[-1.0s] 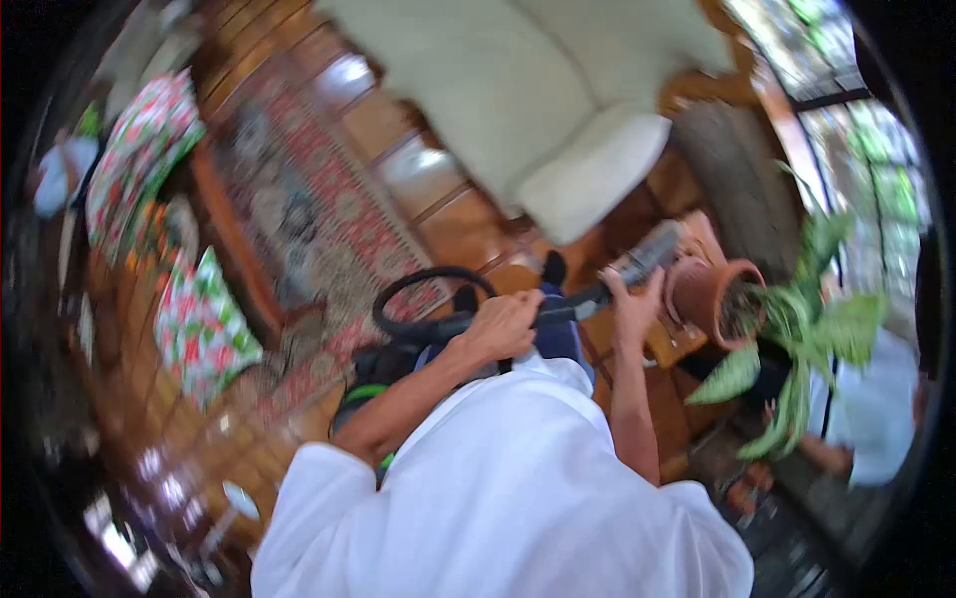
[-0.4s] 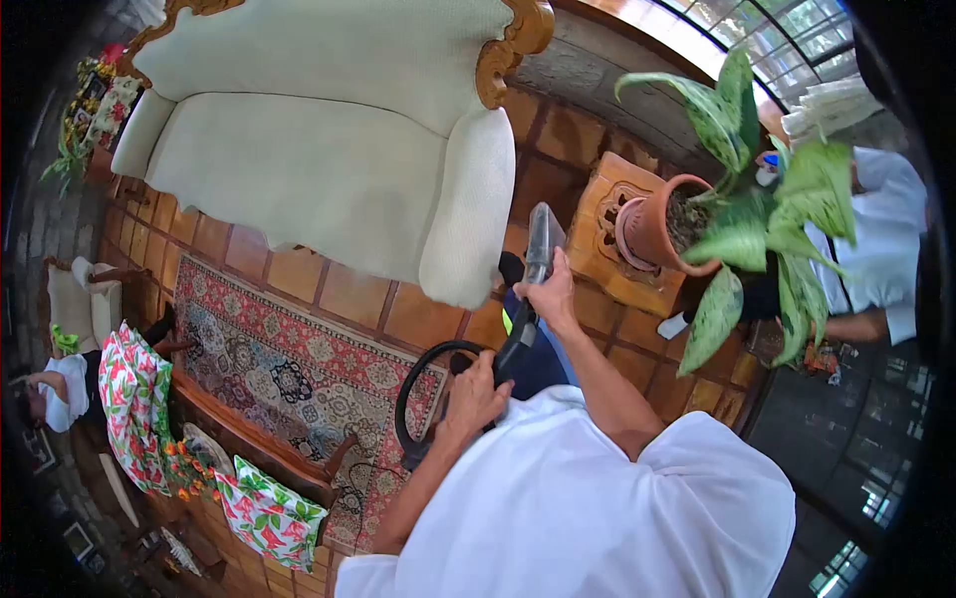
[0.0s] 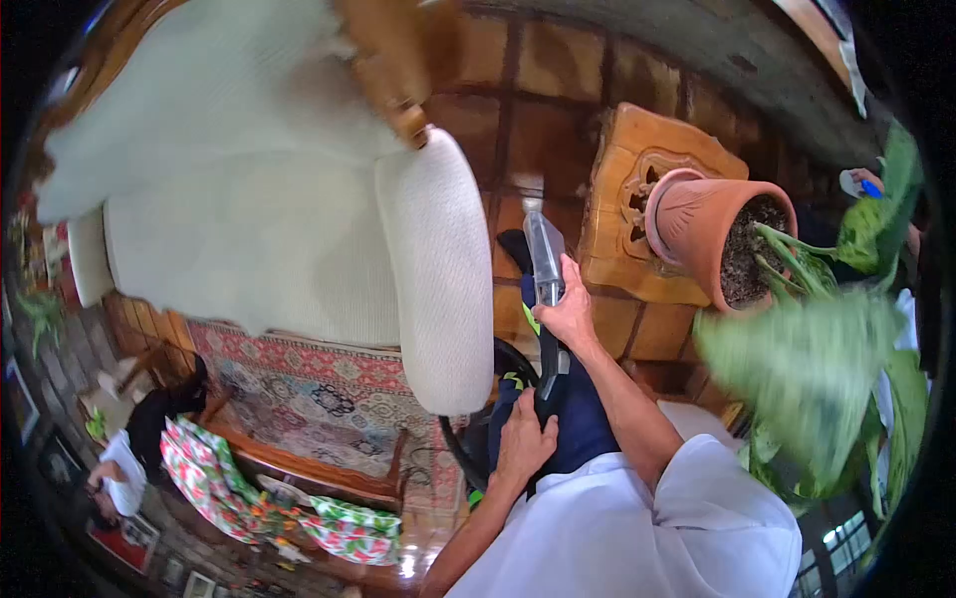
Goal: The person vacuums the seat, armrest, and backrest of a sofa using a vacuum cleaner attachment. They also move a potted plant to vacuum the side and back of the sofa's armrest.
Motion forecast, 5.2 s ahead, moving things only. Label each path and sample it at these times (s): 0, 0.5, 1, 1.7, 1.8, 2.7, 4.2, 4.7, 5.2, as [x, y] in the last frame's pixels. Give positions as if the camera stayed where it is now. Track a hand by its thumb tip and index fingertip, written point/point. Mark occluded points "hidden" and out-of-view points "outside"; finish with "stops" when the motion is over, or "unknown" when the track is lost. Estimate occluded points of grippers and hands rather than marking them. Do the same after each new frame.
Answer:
black vacuum wand with clear nozzle and hose: [553, 332] [547, 264] [525, 232] [490, 157] [482, 150] [476, 157] [599, 487] [558, 471] [571, 457]
left hand: [553, 415]/[529, 385] [553, 357]/[526, 331] [549, 299]/[523, 288] [542, 225]/[519, 225] [536, 213]/[515, 211] [536, 216]/[515, 215] [528, 509]/[524, 498] [502, 553]/[497, 538] [535, 538]/[531, 527]
right hand: [539, 302]/[568, 253] [527, 229]/[555, 194] [498, 193]/[510, 155] [451, 128]/[433, 75] [443, 121]/[421, 73] [435, 132]/[405, 89] [678, 498]/[631, 489] [598, 410]/[574, 432] [598, 386]/[584, 410]

